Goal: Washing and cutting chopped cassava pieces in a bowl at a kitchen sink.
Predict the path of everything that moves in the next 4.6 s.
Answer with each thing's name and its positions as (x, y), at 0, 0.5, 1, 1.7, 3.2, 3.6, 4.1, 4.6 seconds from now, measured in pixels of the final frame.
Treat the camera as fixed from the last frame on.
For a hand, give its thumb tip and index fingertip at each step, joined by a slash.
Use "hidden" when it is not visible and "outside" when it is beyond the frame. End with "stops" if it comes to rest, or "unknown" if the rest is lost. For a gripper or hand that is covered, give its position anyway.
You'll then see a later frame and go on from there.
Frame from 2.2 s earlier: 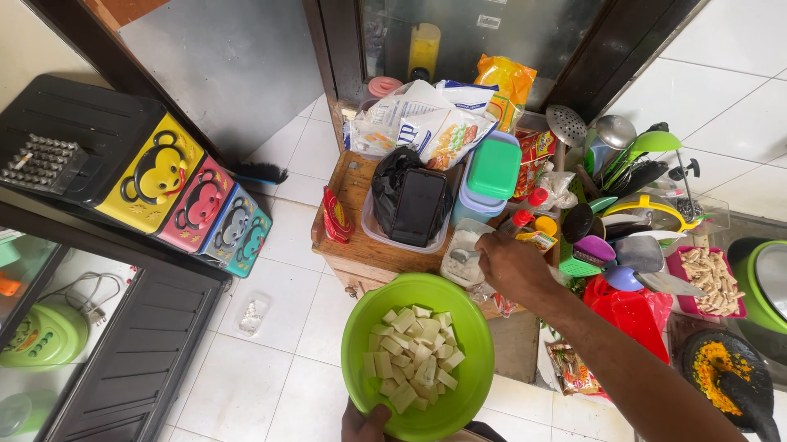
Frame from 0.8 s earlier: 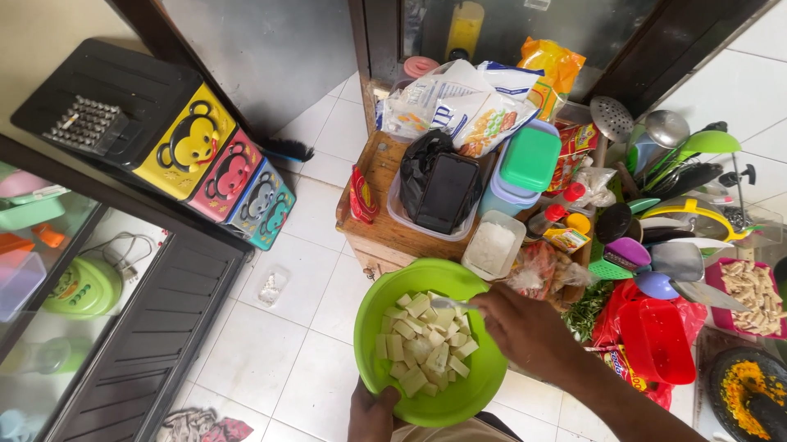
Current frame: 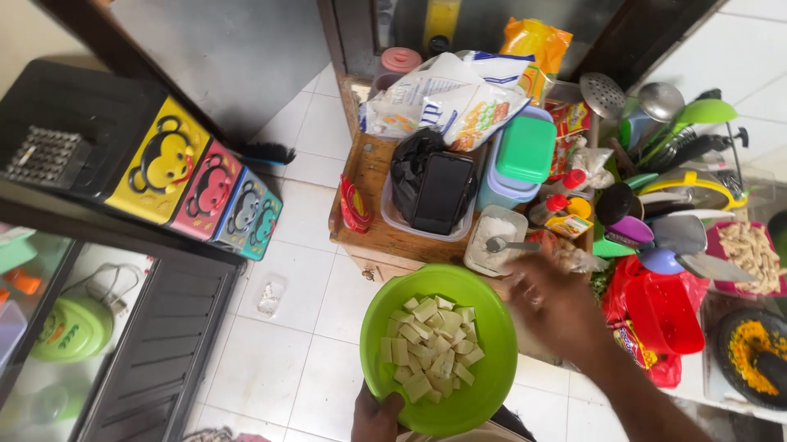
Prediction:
green plastic bowl: (439, 350) (592, 427) outside outside outside outside outside outside
chopped cassava pieces: (432, 347) (580, 416) outside outside outside outside outside outside
right hand: (509, 294)/(503, 272) (454, 410)/(451, 380) outside outside outside outside outside outside

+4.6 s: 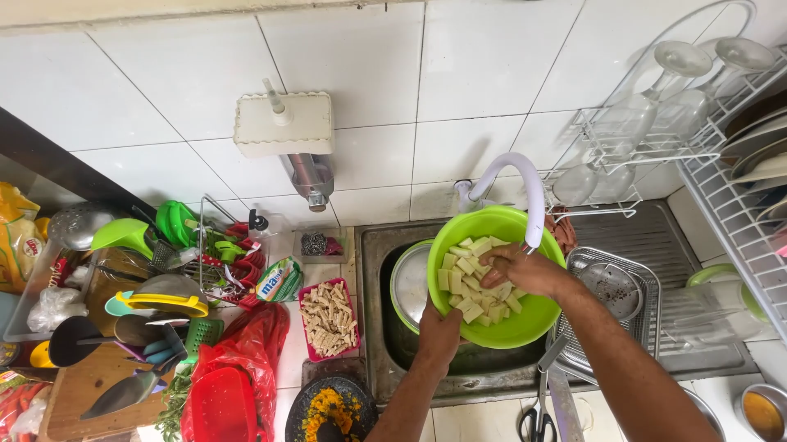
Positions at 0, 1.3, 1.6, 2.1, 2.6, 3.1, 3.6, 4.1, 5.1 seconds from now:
green plastic bowl: (497, 277) (495, 309) (492, 320) (494, 309) (497, 304) (493, 304) (514, 309) (506, 310) (505, 329)
chopped cassava pieces: (480, 281) (473, 321) (476, 330) (471, 324) (482, 323) (470, 317) (488, 317) (489, 332) (479, 333)
left hand: (459, 312)/(452, 283) (453, 342)/(446, 309) (448, 352)/(446, 324) (446, 334)/(441, 294) (451, 331)/(450, 296) (450, 332)/(446, 297) (466, 328)/(465, 299) (457, 336)/(460, 304) (460, 358)/(453, 316)
right hand: (490, 260)/(478, 264) (445, 310)/(452, 284) (479, 315)/(466, 280) (457, 303)/(455, 294) (474, 298)/(483, 279) (469, 296)/(469, 285) (464, 278)/(470, 269) (474, 313)/(466, 298) (466, 337)/(462, 317)

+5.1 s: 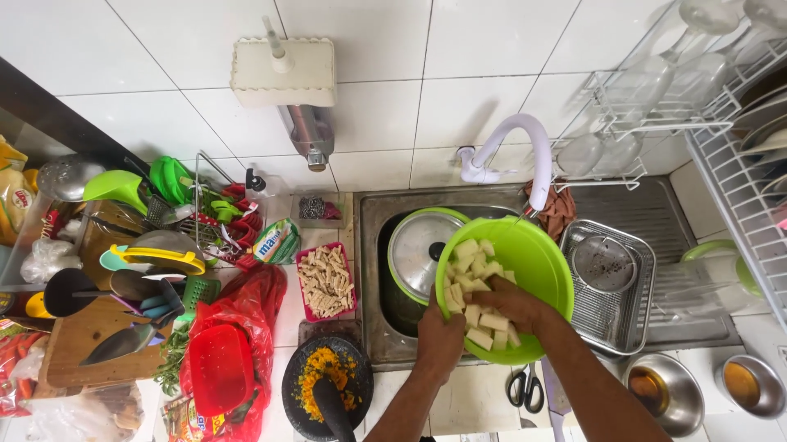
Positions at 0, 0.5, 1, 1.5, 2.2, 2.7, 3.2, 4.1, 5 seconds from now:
green plastic bowl: (504, 290) (511, 293) (509, 295) (518, 254) (513, 242) (502, 248) (497, 261) (495, 356) (471, 400)
chopped cassava pieces: (477, 295) (489, 297) (485, 312) (497, 267) (491, 255) (478, 265) (484, 277) (464, 356) (454, 384)
left hand: (458, 317)/(452, 277) (460, 314)/(462, 286) (459, 313)/(459, 284) (467, 278)/(449, 249) (463, 270)/(443, 238) (460, 278)/(439, 253) (462, 291)/(452, 268) (439, 371)/(447, 338) (420, 410)/(429, 382)
right hand: (465, 297)/(461, 279) (479, 262)/(484, 242) (475, 276)/(474, 276) (489, 233)/(497, 217) (499, 241)/(506, 230) (490, 247)/(490, 241) (510, 190)/(506, 191) (473, 371)/(484, 320) (473, 375)/(499, 354)

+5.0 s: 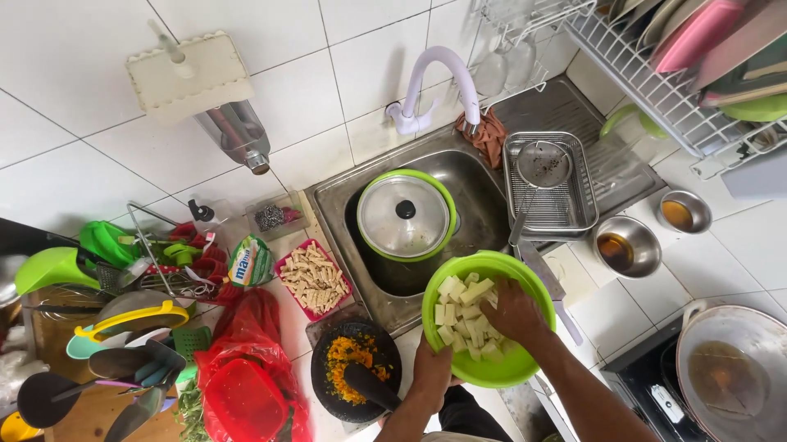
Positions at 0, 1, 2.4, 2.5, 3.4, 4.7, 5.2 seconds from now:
right hand: (480, 301)/(494, 275) (469, 308)/(468, 285) (473, 308)/(486, 296) (467, 310)/(481, 301) (483, 302)/(495, 299) (477, 317)/(478, 309) (472, 293)/(474, 274)

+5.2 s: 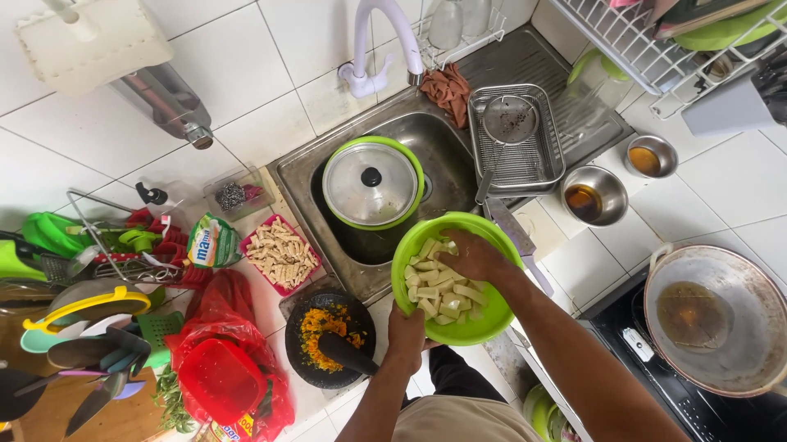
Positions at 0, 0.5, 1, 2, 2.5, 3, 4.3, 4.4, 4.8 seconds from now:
chopped cassava pieces: (440, 284) (433, 295) (438, 290) (432, 291) (433, 283) (436, 286) (443, 278) (443, 274) (444, 264)
right hand: (434, 253)/(439, 235) (416, 290)/(420, 259) (431, 271)/(428, 264) (419, 289)/(420, 281) (439, 268)/(436, 261) (426, 249)/(430, 235) (441, 330)/(433, 317) (441, 324)/(432, 310) (429, 289)/(427, 274)

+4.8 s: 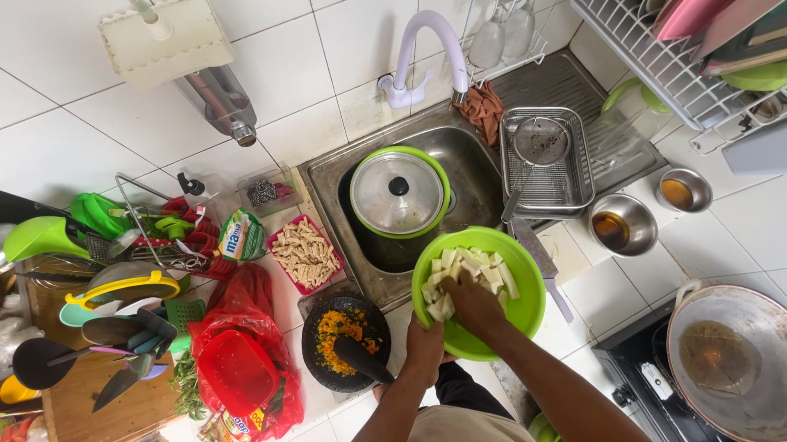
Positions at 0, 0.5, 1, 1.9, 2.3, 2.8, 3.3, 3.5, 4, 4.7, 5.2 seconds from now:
chopped cassava pieces: (467, 277) (457, 287) (455, 295) (462, 290) (461, 276) (459, 287) (467, 286) stops
kitchen knife: (542, 264) (542, 264) (542, 264) (542, 264) (542, 264) (542, 264) (542, 264) (542, 264) (544, 257) (565, 279) (519, 314)
long cassava piece: hidden hidden hidden hidden hidden hidden (477, 277) (481, 287) (456, 271) (473, 280) (503, 289)
left hand: (438, 322)/(434, 301) (440, 322)/(436, 300) (439, 324)/(435, 301) (439, 324)/(435, 299) (444, 315)/(437, 300) (441, 322)/(436, 300) (448, 315)/(412, 285) (474, 298)/(468, 275) (453, 280)/(447, 269) (464, 283)/(462, 274) (494, 298)/(491, 289)
right hand: (449, 301)/(448, 285) (455, 270)/(467, 244) (448, 280)/(451, 268) (470, 335)/(476, 340) (455, 303)/(458, 294) (477, 268)/(470, 251) (487, 278)/(485, 276) (489, 290)/(484, 285) (541, 282)/(556, 267) (574, 317)/(581, 297) (529, 335)/(511, 314)

